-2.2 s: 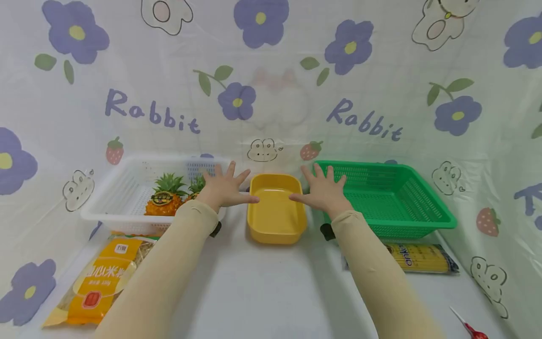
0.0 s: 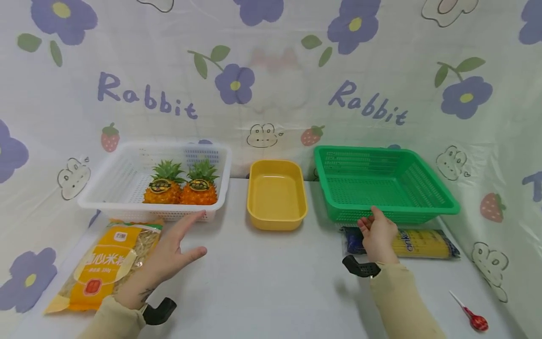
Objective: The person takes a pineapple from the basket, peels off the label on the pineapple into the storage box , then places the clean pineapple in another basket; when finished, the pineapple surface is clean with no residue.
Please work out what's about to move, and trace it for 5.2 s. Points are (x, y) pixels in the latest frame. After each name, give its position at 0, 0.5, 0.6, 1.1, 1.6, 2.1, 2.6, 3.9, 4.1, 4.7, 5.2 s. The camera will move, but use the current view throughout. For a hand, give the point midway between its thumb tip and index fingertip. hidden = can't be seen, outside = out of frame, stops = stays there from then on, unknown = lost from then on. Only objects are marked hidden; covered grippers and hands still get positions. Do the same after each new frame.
small orange pineapple: (200, 188) (200, 188) (200, 188) (200, 188) (199, 190) (204, 190) (208, 187) (207, 189) (207, 189) (202, 184) (205, 170)
round black and gold label: (199, 186) (199, 186) (199, 186) hidden hidden hidden hidden hidden hidden (200, 175) (201, 161)
left hand: (219, 224) (213, 186) (215, 179) (222, 174) (225, 179) (225, 186) (221, 190) (220, 191) (219, 191) (217, 182) (219, 170)

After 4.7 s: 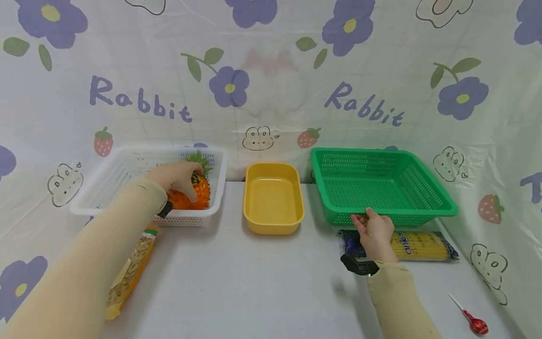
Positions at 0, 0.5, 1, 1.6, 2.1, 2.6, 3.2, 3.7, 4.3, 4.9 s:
small orange pineapple: (192, 190) (195, 176) (224, 182) (263, 249) (262, 273) (262, 272) (260, 272) (259, 266) (258, 260) (258, 252)
round black and gold label: (195, 179) (195, 165) (221, 175) (254, 244) (252, 270) (253, 268) (252, 267) (254, 259) (254, 252) (255, 243)
left hand: (212, 186) (213, 173) (238, 183) (265, 247) (261, 268) (261, 268) (261, 266) (261, 252) (254, 249) (257, 243)
right hand: (366, 204) (366, 204) (366, 203) (367, 204) (367, 204) (335, 207) (286, 248) (289, 251) (290, 248) (289, 244)

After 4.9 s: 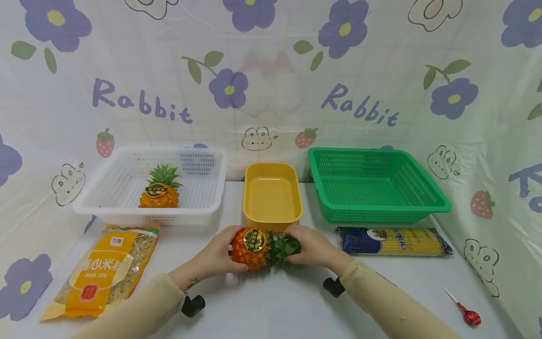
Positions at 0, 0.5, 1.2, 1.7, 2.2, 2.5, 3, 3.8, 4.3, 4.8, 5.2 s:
round black and gold label: (254, 240) (254, 239) (254, 239) (254, 239) (254, 227) (267, 201) (277, 209) (274, 217) stops
right hand: (288, 241) (283, 233) (259, 223) (258, 225) (261, 214) (272, 195) (281, 199) (284, 204) (274, 203) (278, 197) (281, 205)

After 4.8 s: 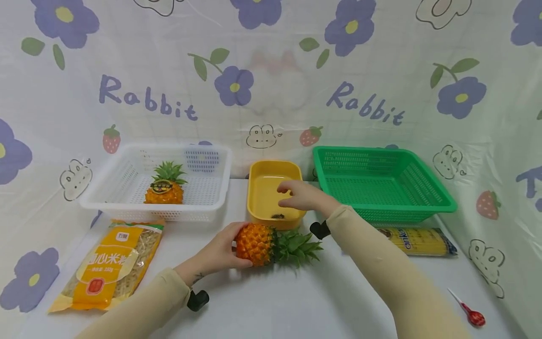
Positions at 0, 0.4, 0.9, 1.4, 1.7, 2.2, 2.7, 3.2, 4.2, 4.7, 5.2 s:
small orange pineapple: (263, 245) (262, 244) (262, 245) (261, 245) (261, 245) (265, 250) (273, 262) (286, 278) (292, 274) stops
left hand: (260, 236) (260, 236) (259, 237) (260, 237) (260, 237) (263, 241) (268, 250) (279, 266) (287, 274) (226, 209) (192, 198)
right hand: (282, 195) (286, 203) (282, 227) (280, 236) (282, 238) (287, 239) (295, 246) (299, 247) (297, 254) stops

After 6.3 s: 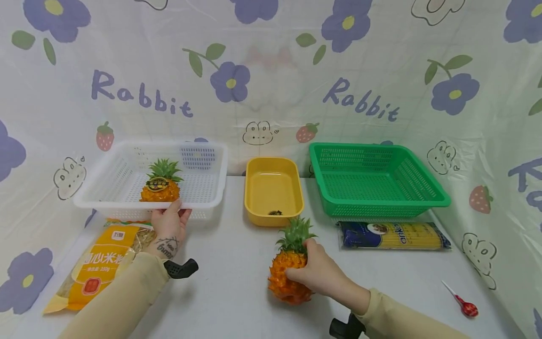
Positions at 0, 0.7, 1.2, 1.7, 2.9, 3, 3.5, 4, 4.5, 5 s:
small orange pineapple: (291, 270) (295, 272) (295, 276) (294, 283) (346, 152) (348, 153) (349, 176) (340, 182) stops
right hand: (297, 251) (295, 258) (297, 262) (297, 268) (344, 149) (345, 150) (344, 172) (337, 180) (335, 186) (327, 177)

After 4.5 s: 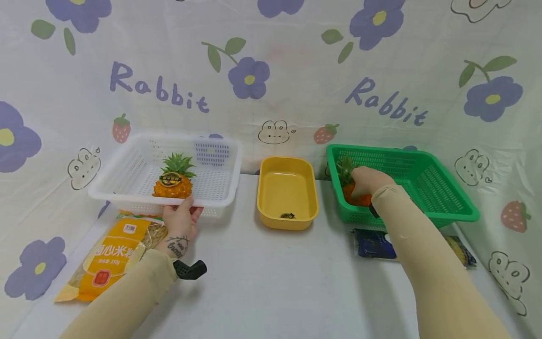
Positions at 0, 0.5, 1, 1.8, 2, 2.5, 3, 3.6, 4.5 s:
left hand: (198, 192) (198, 192) (199, 192) (200, 192) (200, 192) (207, 210) (190, 163) (198, 174) (199, 186)
right hand: (353, 191) (344, 182) (348, 169) (382, 204) stops

